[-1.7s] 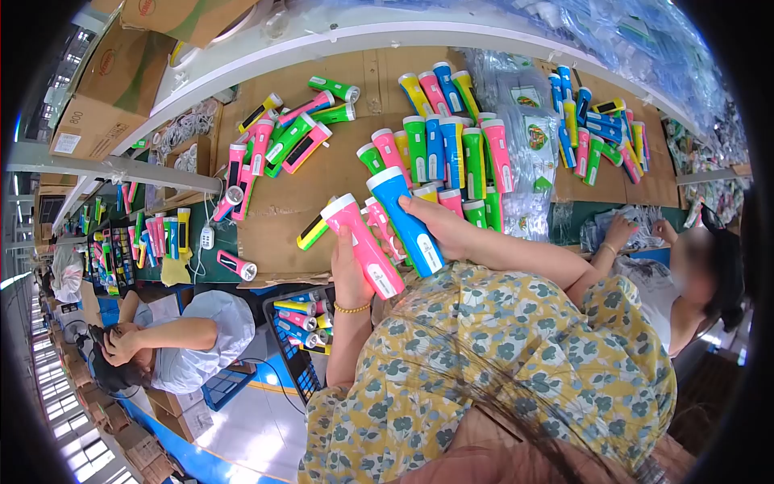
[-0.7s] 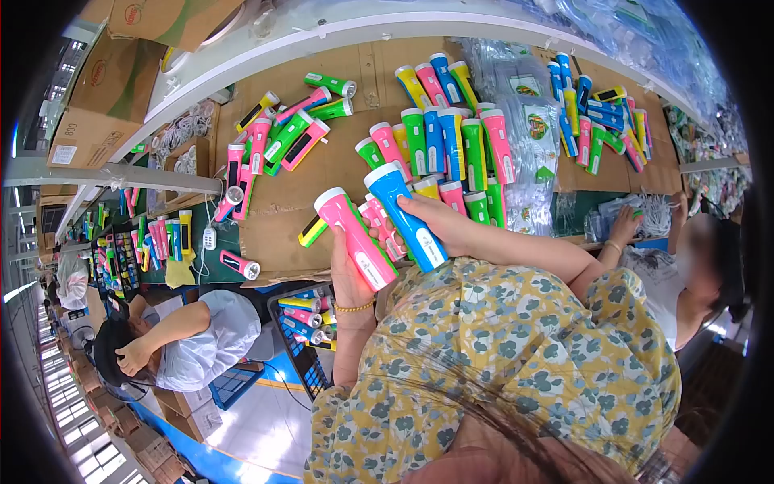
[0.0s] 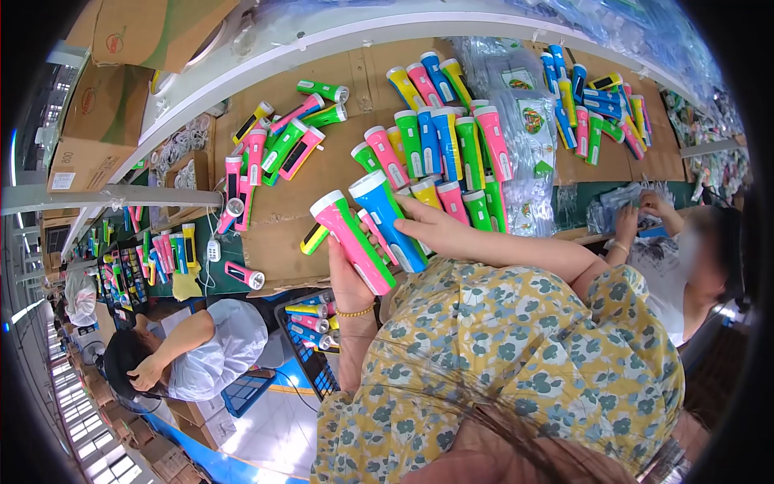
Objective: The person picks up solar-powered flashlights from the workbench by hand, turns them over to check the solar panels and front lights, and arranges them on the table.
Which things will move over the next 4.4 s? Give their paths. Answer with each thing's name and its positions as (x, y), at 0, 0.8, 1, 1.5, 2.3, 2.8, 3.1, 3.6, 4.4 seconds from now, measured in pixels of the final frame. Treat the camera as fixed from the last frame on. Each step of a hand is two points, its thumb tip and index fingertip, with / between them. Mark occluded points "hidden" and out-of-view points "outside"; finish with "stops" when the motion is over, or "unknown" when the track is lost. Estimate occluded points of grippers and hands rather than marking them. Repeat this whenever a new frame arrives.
pink and green flashlight: (353, 242) (358, 242) (357, 239) (345, 243) (357, 239) (358, 239) (359, 239) (363, 245) (239, 300)
blue and green flashlight: (388, 223) (394, 226) (396, 229) (405, 228) (399, 215) (398, 218) (400, 216) (398, 217) (446, 120)
left hand: (327, 234)/(351, 213) (340, 240)/(360, 215) (341, 239)/(358, 214) (320, 245)/(348, 224) (361, 243)/(358, 212) (360, 243)/(360, 212) (358, 241)/(359, 211) (382, 249)/(359, 217) (223, 336)/(186, 292)
right hand: (394, 221)/(385, 196) (394, 211)/(387, 208) (400, 204)/(383, 212) (405, 194)/(384, 217) (414, 184)/(383, 202) (415, 184)/(382, 202) (415, 184)/(383, 201) (399, 226)/(393, 195) (446, 135)/(443, 114)

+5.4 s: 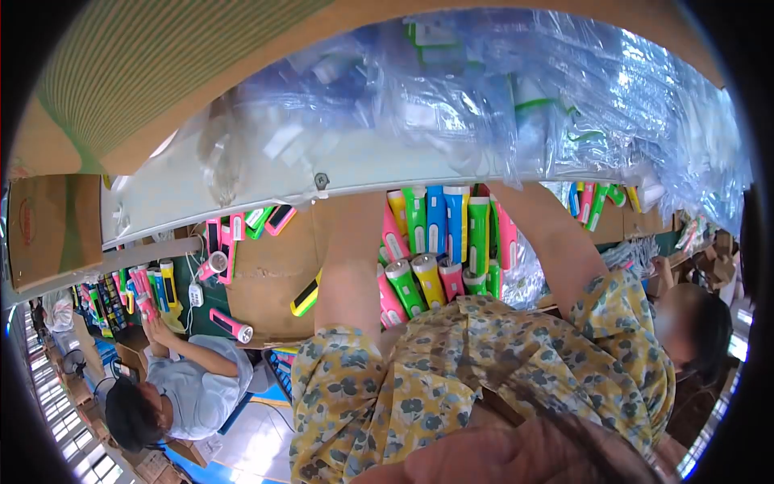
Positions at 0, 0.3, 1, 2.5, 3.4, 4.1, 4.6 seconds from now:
green and yellow flashlight: (306, 295) (306, 295) (308, 309) (397, 375) (412, 385) stops
blue and pink flashlight: (231, 325) (231, 325) (231, 325) (329, 312) (350, 323) stops
left hand: (380, 141)/(367, 125) (386, 161)/(378, 151) (318, 332)/(302, 317) (302, 381)/(316, 361) (345, 379)/(366, 370) (327, 380)/(370, 367) (329, 379)/(367, 383)
right hand: (432, 137)/(436, 124) (430, 162)/(434, 147) (403, 324)/(397, 301) (401, 349)/(383, 349) (411, 359)/(390, 358) stops

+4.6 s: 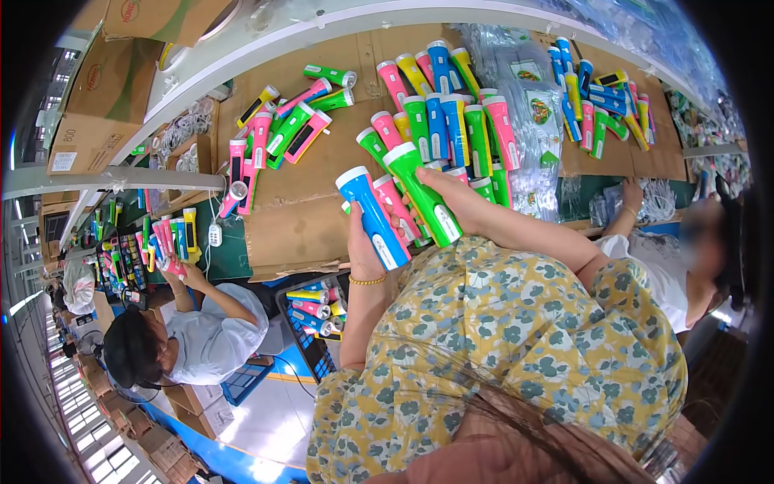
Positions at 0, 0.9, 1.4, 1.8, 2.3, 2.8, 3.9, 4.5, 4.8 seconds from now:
green and yellow flashlight: (422, 195) (424, 198) (410, 202) (413, 202) (421, 202) (432, 202) (416, 205) (422, 221) (420, 220)
blue and pink flashlight: (374, 218) (380, 219) (377, 220) (378, 218) (379, 212) (382, 217) (375, 236) (379, 248) (389, 247)
left hand: (346, 202)/(383, 204) (359, 204)/(388, 193) (351, 208)/(388, 202) (354, 206)/(383, 189) (354, 211)/(381, 192) (363, 214)/(388, 195) (394, 244)/(369, 213) (377, 237)/(341, 217) (396, 236)/(353, 216)
right hand: (421, 168)/(404, 178) (419, 178)/(407, 185) (412, 202)/(406, 173) (412, 197)/(408, 174) (426, 183)/(409, 184) (429, 180)/(407, 194) (425, 214)/(411, 183) (423, 241)/(419, 198) (429, 238)/(412, 203)

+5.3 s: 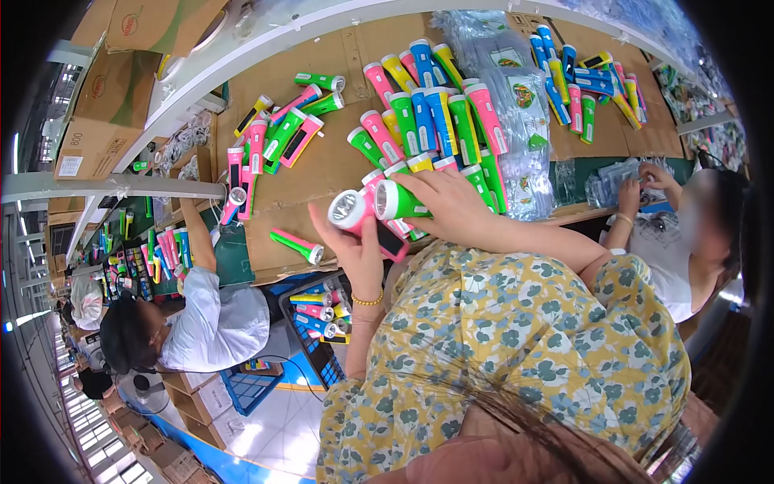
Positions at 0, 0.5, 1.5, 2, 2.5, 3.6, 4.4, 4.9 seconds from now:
green and yellow flashlight: (405, 198) (405, 228) hidden hidden (437, 61) stops
blue and pink flashlight: (369, 224) (359, 203) hidden hidden (404, 70) stops
pink and green flashlight: (296, 246) (296, 246) (296, 246) (296, 246) (297, 237) (401, 145) (401, 172) (393, 198)
yellow and pink flashlight: (301, 140) (301, 140) (301, 140) (301, 140) (301, 140) (298, 144) (312, 199) (309, 225)
green and yellow flashlight: (284, 133) (284, 133) (284, 133) (284, 133) (284, 133) (284, 133) (310, 157) (325, 167)
left hand: (369, 217)/(314, 203) (372, 217)/(327, 196) (375, 53)/(365, 44) (405, 75)/(398, 69) (299, 237)/(299, 224) (301, 145)/(293, 139) (310, 205)/(308, 193) (285, 225)/(306, 207)
right hand: (416, 221)/(398, 178) (417, 249)/(386, 208) (449, 39)/(446, 38) (442, 57)/(441, 49) (409, 72)/(402, 66) (403, 127)/(394, 148) (396, 158)/(388, 165) (383, 171)/(371, 189)

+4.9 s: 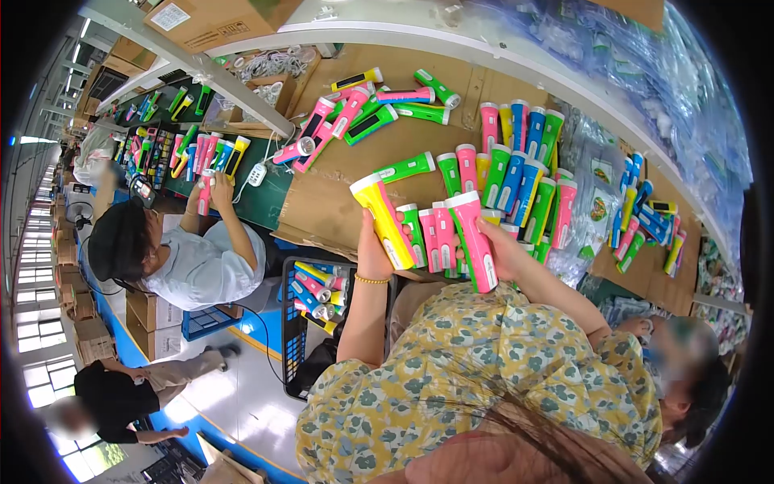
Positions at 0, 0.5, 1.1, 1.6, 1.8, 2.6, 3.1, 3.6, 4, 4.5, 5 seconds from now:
pink and green flashlight: (472, 242) (465, 241) (466, 251) (461, 257) (459, 258) (453, 260) (454, 264) (447, 265) (428, 260) (450, 319) (478, 377)
yellow and pink flashlight: (383, 221) (400, 236) (404, 245) (399, 257) (403, 259) (419, 269) (424, 273) (419, 277) (409, 282) (436, 324) (450, 374)
left hand: (362, 209)/(391, 205) (382, 219)/(409, 218) (387, 228)/(415, 222) (382, 237)/(413, 232) (387, 241)/(417, 237) (405, 253)/(431, 247) (411, 257)/(435, 251) (406, 262)/(428, 256) (400, 267)/(419, 266) (434, 316)/(442, 309) (452, 373)/(454, 360)
right hand: (479, 217)/(456, 223) (468, 216)/(449, 221) (473, 222)/(448, 232) (468, 225)/(445, 240) (466, 227)/(446, 239) (461, 229)/(443, 244) (464, 233)/(445, 249) (457, 237)/(440, 251) (438, 237)/(424, 246) (456, 301)/(431, 294) (479, 357)/(447, 339)

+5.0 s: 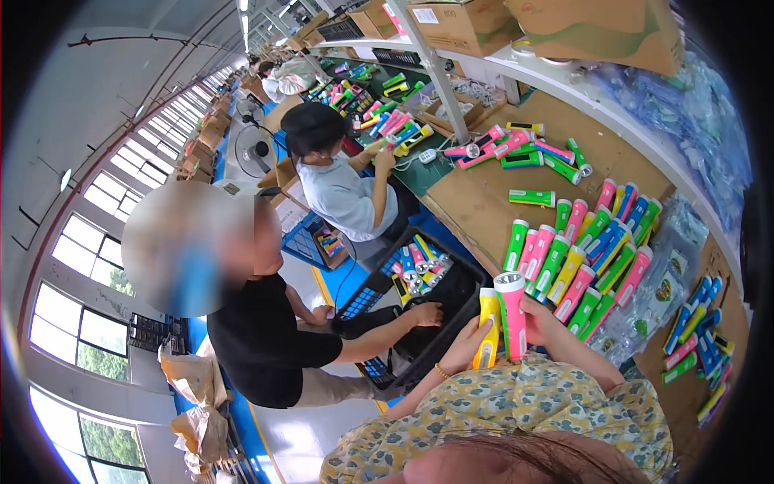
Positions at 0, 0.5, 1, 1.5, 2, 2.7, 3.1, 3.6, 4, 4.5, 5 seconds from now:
pink and green flashlight: (512, 316) (506, 289) (493, 265) (506, 289) (484, 296) (490, 300) (485, 302) (486, 297) (498, 303) (507, 305) (505, 309)
yellow and pink flashlight: (487, 328) (476, 301) (468, 277) (454, 317) (457, 309) (445, 315) (442, 312) (449, 305) (458, 307) (462, 313) (460, 317)
left hand: (491, 320)/(497, 320) (430, 305)/(428, 278) (203, 476)/outside (454, 309)/(469, 290) (461, 299)/(470, 296) (439, 297)/(457, 301) (434, 296)/(453, 299) (438, 287)/(462, 288) (446, 291)/(470, 291) (464, 314)/(466, 293) (469, 320)/(464, 293)
right hand: (520, 303)/(503, 287) (519, 267)/(496, 265) (502, 270)/(477, 272) (515, 268)/(490, 269) (489, 279)/(471, 277) (499, 280)/(481, 288) (491, 281)/(479, 286) (493, 278)/(473, 286) (509, 280)/(484, 286) (518, 279)/(491, 293) (518, 284)/(487, 295)

